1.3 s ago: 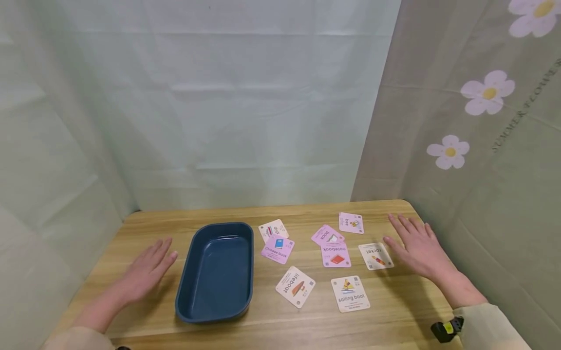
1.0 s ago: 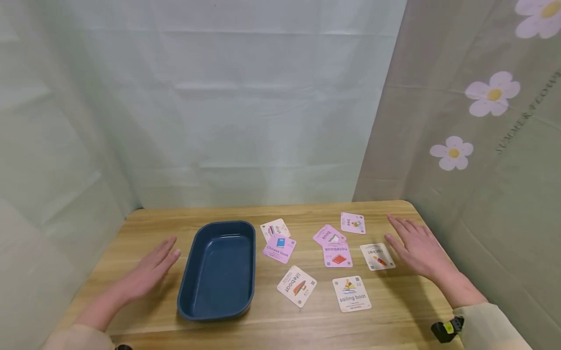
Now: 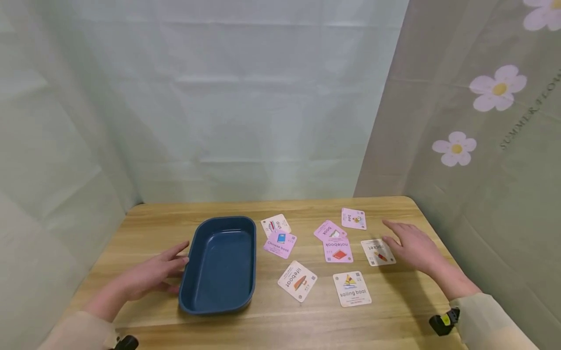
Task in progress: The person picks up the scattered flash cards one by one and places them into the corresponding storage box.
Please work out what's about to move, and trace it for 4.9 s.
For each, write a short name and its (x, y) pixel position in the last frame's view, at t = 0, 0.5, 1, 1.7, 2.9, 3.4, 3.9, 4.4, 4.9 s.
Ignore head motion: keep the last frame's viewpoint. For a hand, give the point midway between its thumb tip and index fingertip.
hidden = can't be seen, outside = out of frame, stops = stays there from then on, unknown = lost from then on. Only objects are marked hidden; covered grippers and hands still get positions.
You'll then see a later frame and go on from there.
right hand: (374, 230) (370, 238) (370, 240) (370, 243) (372, 252) stops

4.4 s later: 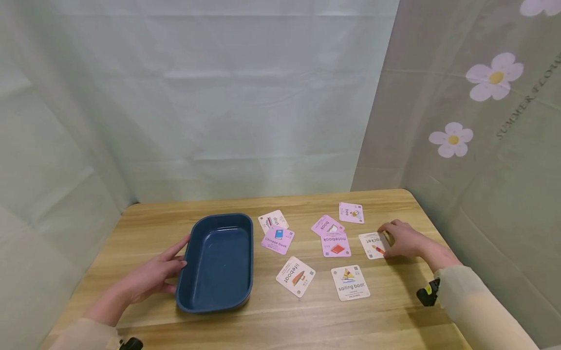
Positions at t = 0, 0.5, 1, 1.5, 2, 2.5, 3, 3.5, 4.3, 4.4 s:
white rocket flash card: (374, 245) (374, 245) (375, 244) (377, 244) (377, 244) (378, 242) (378, 242) (374, 235) (355, 230) (353, 230)
right hand: (371, 246) (371, 245) (373, 244) (376, 240) (376, 237) (379, 235) (380, 235) (377, 227) (359, 222) (357, 222)

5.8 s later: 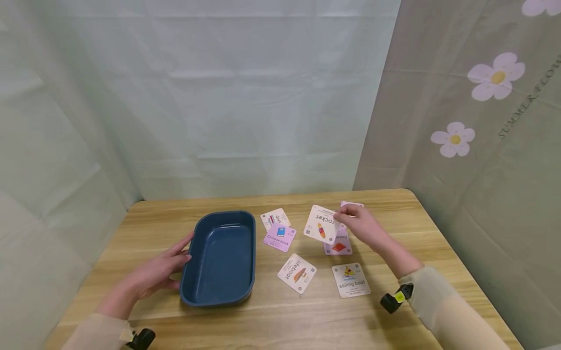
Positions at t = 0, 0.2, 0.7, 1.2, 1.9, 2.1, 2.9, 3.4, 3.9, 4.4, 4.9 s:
white rocket flash card: (323, 225) (319, 225) (307, 224) (287, 223) (262, 231) (254, 230) (233, 232) (227, 242) (225, 254) stops
right hand: (326, 218) (322, 218) (309, 216) (288, 214) (263, 219) (255, 219) (231, 220) (223, 230) (218, 241) stops

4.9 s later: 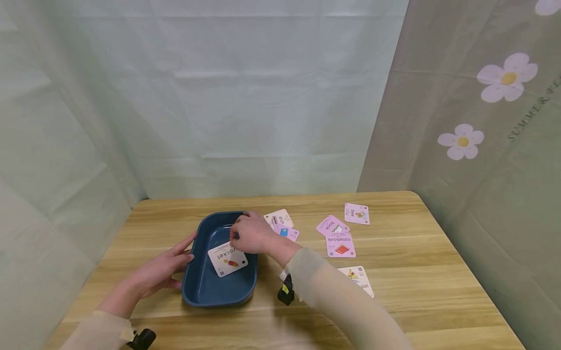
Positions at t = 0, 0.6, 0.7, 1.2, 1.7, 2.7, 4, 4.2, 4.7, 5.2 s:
right hand: (222, 245) (221, 238) (221, 237) (217, 228) (221, 225) (252, 221) (288, 204) (294, 203) (307, 214) (321, 232)

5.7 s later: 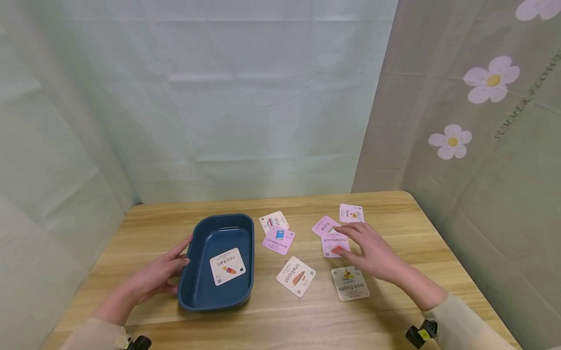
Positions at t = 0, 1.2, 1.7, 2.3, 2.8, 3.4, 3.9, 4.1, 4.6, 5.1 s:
right hand: (327, 242) (347, 265) (350, 276) (350, 280) (349, 278) (349, 281) (349, 282) (350, 282) (351, 281) (354, 276)

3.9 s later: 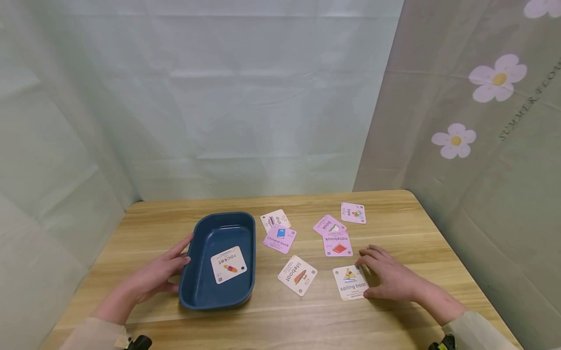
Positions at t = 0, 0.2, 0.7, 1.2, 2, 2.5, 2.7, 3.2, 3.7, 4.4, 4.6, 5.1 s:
white sailing boat flash card: (352, 282) (351, 282) (353, 280) (355, 280) (356, 276) (357, 275) (357, 275) (356, 273) (354, 266) (351, 263) (349, 261) (344, 256)
right hand: (351, 282) (351, 281) (353, 281) (356, 276) (357, 268) (359, 265) (359, 264) (359, 262) (357, 257) (355, 253) (353, 251) (348, 245)

